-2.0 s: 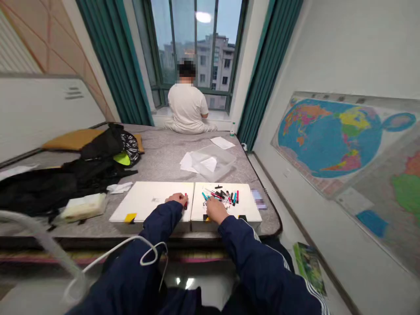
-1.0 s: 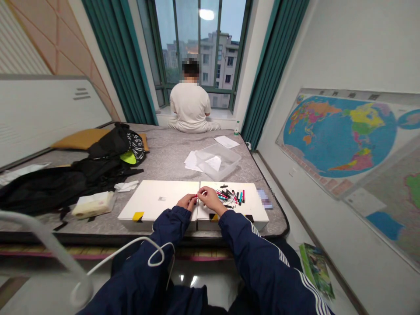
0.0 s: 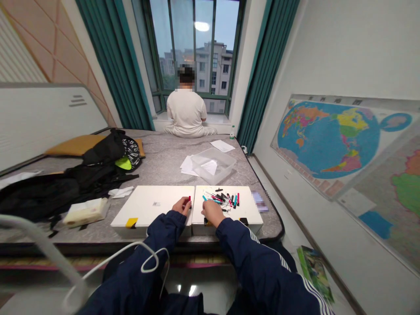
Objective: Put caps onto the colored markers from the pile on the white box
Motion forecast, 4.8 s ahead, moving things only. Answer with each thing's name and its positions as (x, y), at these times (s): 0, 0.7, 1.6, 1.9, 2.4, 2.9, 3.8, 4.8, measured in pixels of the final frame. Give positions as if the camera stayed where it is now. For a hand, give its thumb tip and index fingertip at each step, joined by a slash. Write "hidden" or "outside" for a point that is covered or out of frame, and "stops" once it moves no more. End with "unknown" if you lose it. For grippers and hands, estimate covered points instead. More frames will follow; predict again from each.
red marker: (189, 201) (189, 200) (175, 195) (175, 195) (186, 201) stops
left hand: (190, 201)/(191, 199) (192, 202)/(191, 200) (177, 193)/(175, 194) (178, 194)/(177, 194) (189, 201)/(189, 198) stops
right hand: (204, 211)/(205, 208) (194, 192)/(192, 191) (185, 208)/(187, 202) (184, 207)/(185, 205) (188, 192)/(186, 193) (189, 195)/(187, 196) (232, 203)/(228, 200) (196, 191)/(195, 192)

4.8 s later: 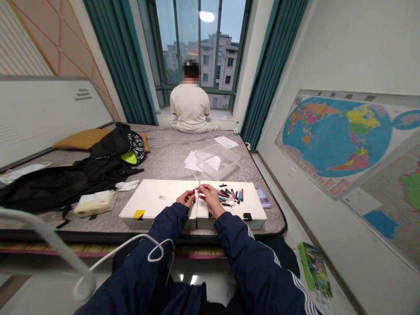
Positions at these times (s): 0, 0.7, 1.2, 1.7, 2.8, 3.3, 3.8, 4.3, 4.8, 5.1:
red marker: (193, 193) (192, 195) (192, 194) (190, 192) hidden (187, 196) stops
thin pen refill: (197, 181) (195, 186) (193, 186) (191, 186) hidden (190, 187) stops
black pen cap piece: hidden hidden hidden (223, 187) (202, 193) (195, 196) stops
right hand: (202, 187)/(200, 187) (194, 189)/(194, 189) (226, 185)/(223, 183) (225, 189)/(223, 192) (199, 195)/(201, 190) (195, 199)/(193, 196) (218, 199)/(216, 197) (209, 202)/(208, 201) stops

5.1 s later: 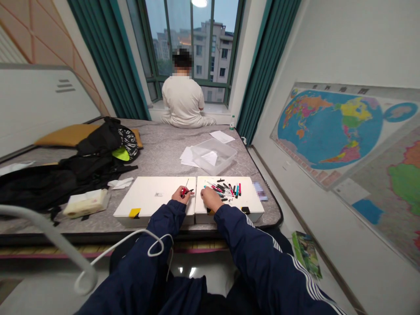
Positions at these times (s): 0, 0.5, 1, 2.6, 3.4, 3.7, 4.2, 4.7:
thin pen refill: (187, 183) (186, 182) (183, 183) (178, 177) stops
black pen cap piece: (190, 191) (189, 191) (184, 191) (183, 181) (184, 184) stops
left hand: (191, 192)/(188, 192) (190, 192)/(186, 192) (183, 192)/(182, 192) (187, 183)/(184, 185) (188, 186)/(186, 185) stops
right hand: (204, 196)/(203, 196) (205, 190)/(201, 189) (188, 206)/(184, 206) (189, 189)/(188, 189) (190, 188)/(191, 187) (192, 187)/(188, 191) stops

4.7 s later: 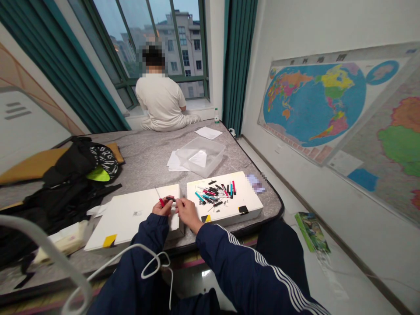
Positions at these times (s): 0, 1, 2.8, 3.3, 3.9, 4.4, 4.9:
red marker: (162, 202) (161, 202) (165, 203) (165, 204) (164, 204) (168, 205) (172, 202)
thin pen refill: (158, 193) (157, 194) (165, 193) (166, 195) (165, 194) (170, 194) (173, 192)
right hand: (177, 200)/(175, 208) (177, 200)/(176, 205) (176, 187)/(179, 187) unknown

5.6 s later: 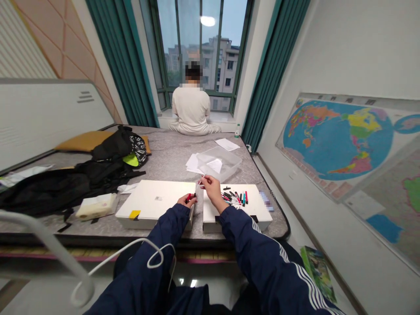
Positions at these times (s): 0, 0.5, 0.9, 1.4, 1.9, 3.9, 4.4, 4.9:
red marker: (190, 197) (191, 197) (192, 197) (192, 198) (192, 197) (193, 191) (215, 189) (211, 186)
thin pen refill: (202, 176) (200, 199) (198, 199) hidden hidden hidden hidden hidden
right hand: (201, 180)/(201, 178) (201, 190)/(201, 189) (198, 188)/(198, 193) (197, 191)/(197, 197) (196, 193)/(196, 198) (196, 200)/(188, 191) (210, 191)/(212, 187) (208, 187)/(207, 187)

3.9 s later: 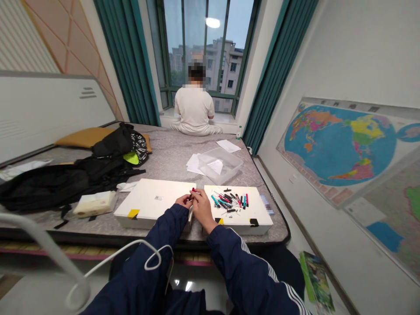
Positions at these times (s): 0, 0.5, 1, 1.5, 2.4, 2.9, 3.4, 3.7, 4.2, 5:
red marker: (194, 192) (216, 190) (213, 187) (213, 187) (208, 197) (210, 200) (210, 203) (210, 201) stops
left hand: (198, 199)/(195, 196) (197, 201)/(194, 198) (198, 201)/(196, 199) (198, 202)/(196, 199) (198, 202)/(199, 201) (200, 204)/(198, 202) (201, 206)/(199, 203) (202, 204)/(200, 202) stops
right hand: (197, 201)/(189, 191) (212, 192)/(213, 188) (210, 188)/(208, 188) (210, 189)/(209, 189) (206, 198)/(204, 197) (204, 199)/(204, 202) (205, 198)/(204, 207) (203, 201)/(203, 198) (204, 201)/(204, 198) (206, 199)/(204, 201)

